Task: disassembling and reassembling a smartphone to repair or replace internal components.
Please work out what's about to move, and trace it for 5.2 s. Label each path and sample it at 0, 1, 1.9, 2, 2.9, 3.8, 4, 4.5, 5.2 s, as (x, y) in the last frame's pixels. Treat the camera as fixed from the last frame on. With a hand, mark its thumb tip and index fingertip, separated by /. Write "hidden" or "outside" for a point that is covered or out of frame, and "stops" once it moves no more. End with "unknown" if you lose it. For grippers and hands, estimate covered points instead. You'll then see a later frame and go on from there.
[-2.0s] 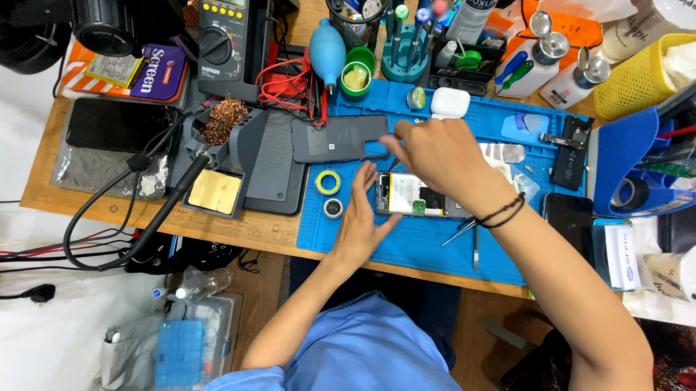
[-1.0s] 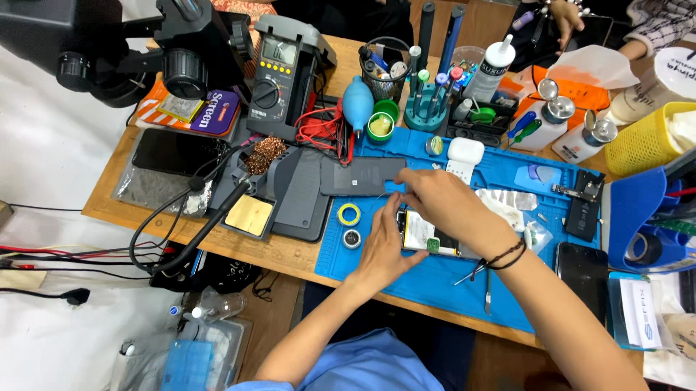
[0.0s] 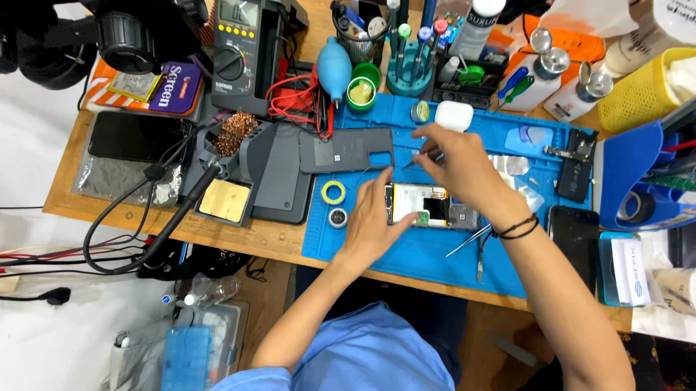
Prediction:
silver precision screwdriver: (431, 155) (435, 169) (425, 175) (423, 176) (408, 170) hidden hidden hidden hidden
left hand: (415, 216)/(389, 167) (399, 176)/(399, 172) (405, 183)/(401, 180) (406, 183)/(400, 180) (407, 227)/(387, 207) (404, 223)/(385, 209) stops
right hand: (421, 158)/(414, 134) (430, 172)/(420, 144) (429, 182)/(409, 158) (427, 182)/(408, 159) (405, 174)/(388, 155) (388, 164)/(382, 154) (388, 164)/(385, 156) (392, 164)/(387, 152) (390, 171)/(379, 153)

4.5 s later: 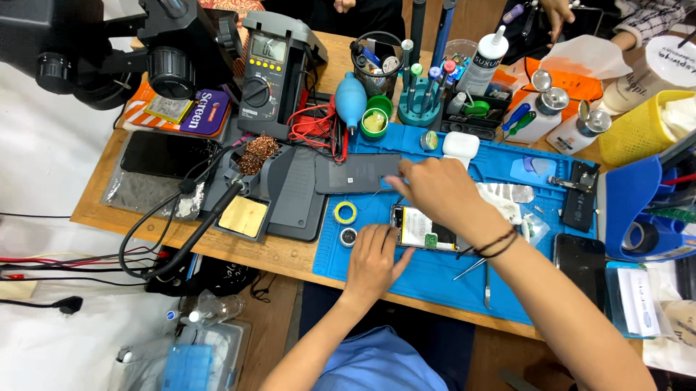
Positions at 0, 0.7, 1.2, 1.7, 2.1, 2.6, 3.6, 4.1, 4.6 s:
silver precision screwdriver: hidden hidden hidden (423, 184) (438, 172) (431, 166) (450, 179) (447, 187) (436, 208)
dark gray phone back cover: (358, 174) (358, 174) (357, 170) (350, 176) (333, 186) stops
left hand: (411, 245)/(396, 230) (410, 245)/(395, 231) (377, 197)/(379, 187) (379, 184)/(377, 186) (368, 188)/(366, 184) (413, 222)/(420, 216) (399, 209)/(397, 194) (395, 208)/(396, 208) (408, 214)/(409, 213)
right hand: (403, 188)/(398, 177) (400, 195)/(390, 178) (404, 198)/(393, 180) (418, 191)/(405, 168) (432, 175)/(422, 151) (423, 169)/(415, 149) (443, 175)/(446, 152) (439, 193)/(436, 160) (443, 214)/(414, 186)

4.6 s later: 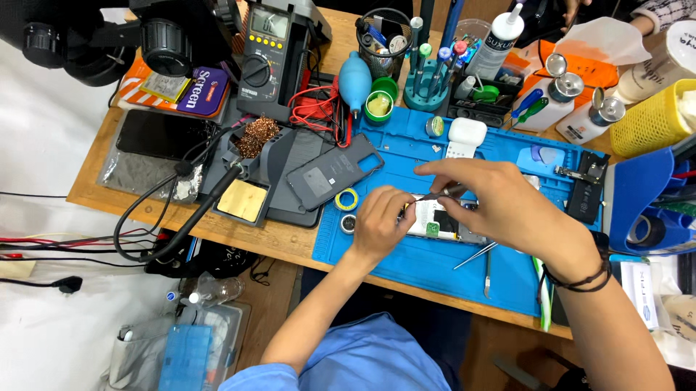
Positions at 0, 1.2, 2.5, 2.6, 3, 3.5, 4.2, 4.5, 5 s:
silver precision screwdriver: (440, 194) (411, 190) hidden hidden hidden hidden (443, 158) (439, 157) (437, 155)
left hand: (411, 200)/(412, 199) (381, 203)/(392, 201) (393, 201)/(388, 203) (393, 200)/(388, 203) (395, 202)/(391, 203) (401, 202)/(390, 202) (408, 222)/(407, 211) (405, 220)/(406, 212) (397, 195)/(399, 189)
right hand: (447, 201)/(419, 171) (404, 194)/(394, 178) (399, 187)/(389, 176) (399, 187)/(389, 174) (400, 190)/(390, 176) (398, 195)/(386, 173) (438, 163)/(429, 145) (432, 160)/(425, 145) (433, 158)/(425, 141)

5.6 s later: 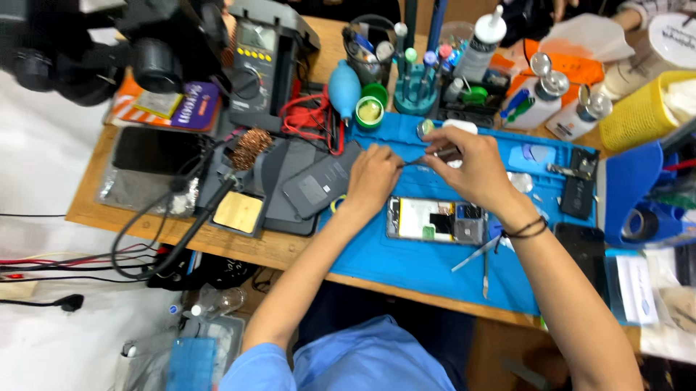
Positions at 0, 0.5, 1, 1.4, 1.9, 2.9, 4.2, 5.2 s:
silver precision screwdriver: (437, 155) (436, 162) (433, 160) (435, 159) (446, 152) (429, 187) hidden hidden
left hand: (399, 171)/(400, 167) (392, 169)/(400, 165) (390, 171)/(398, 163) (398, 176)/(403, 166) (402, 171)/(401, 158) (396, 211)/(404, 195) (373, 222)/(383, 202) (385, 204)/(380, 203)
right hand: (427, 161)/(424, 140) (429, 164)/(423, 146) (429, 165)/(422, 146) (429, 165)/(423, 141) (440, 156)/(439, 126) (423, 194)/(407, 166) (390, 207)/(387, 201) (396, 211)/(379, 193)

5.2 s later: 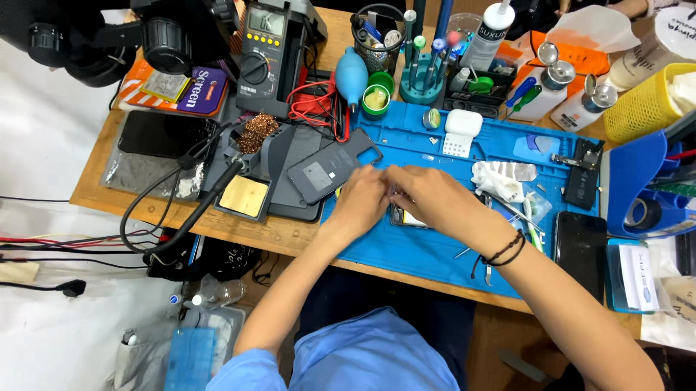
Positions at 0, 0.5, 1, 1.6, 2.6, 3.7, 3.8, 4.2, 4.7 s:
silver precision screwdriver: hidden (428, 158) (436, 156) (441, 163) (421, 209) hidden hidden hidden (434, 178)
left hand: (390, 191)/(384, 190) (398, 164)/(397, 162) (404, 166)/(398, 166) (402, 172)/(395, 174) (383, 214)/(395, 213) (379, 223)/(392, 216) stops
right hand: (401, 196)/(385, 178) (424, 161)/(414, 143) (431, 157)/(425, 137) (438, 165)/(428, 141) (415, 211)/(406, 198) (400, 211)/(393, 199) (401, 209)/(397, 199) (398, 210)/(391, 197) (427, 189)/(410, 164)

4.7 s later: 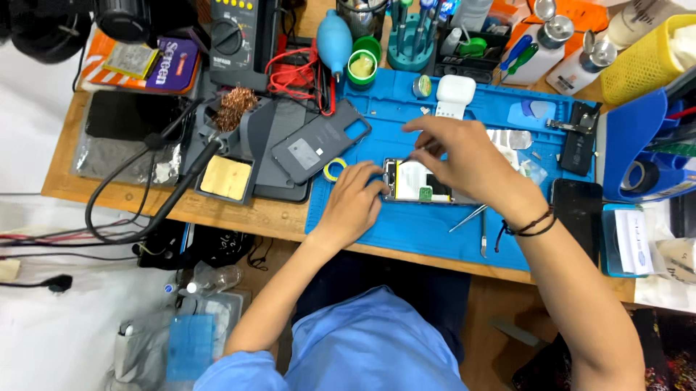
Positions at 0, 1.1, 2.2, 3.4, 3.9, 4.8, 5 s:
silver precision screwdriver: (426, 148) (442, 139) (415, 182) (435, 167) (452, 157) (415, 184) (414, 184)
left hand: (374, 196)/(383, 191) (386, 154)/(390, 150) (390, 197)/(393, 192) (393, 185)/(398, 179) (396, 182)/(397, 172) (401, 216)/(394, 194) (401, 216)/(394, 194)
right hand: (419, 161)/(400, 135) (431, 141)/(432, 113) (417, 186)/(399, 170) (430, 176)/(414, 151) (443, 163)/(442, 133) (407, 187)/(396, 171) (404, 187)/(397, 175)

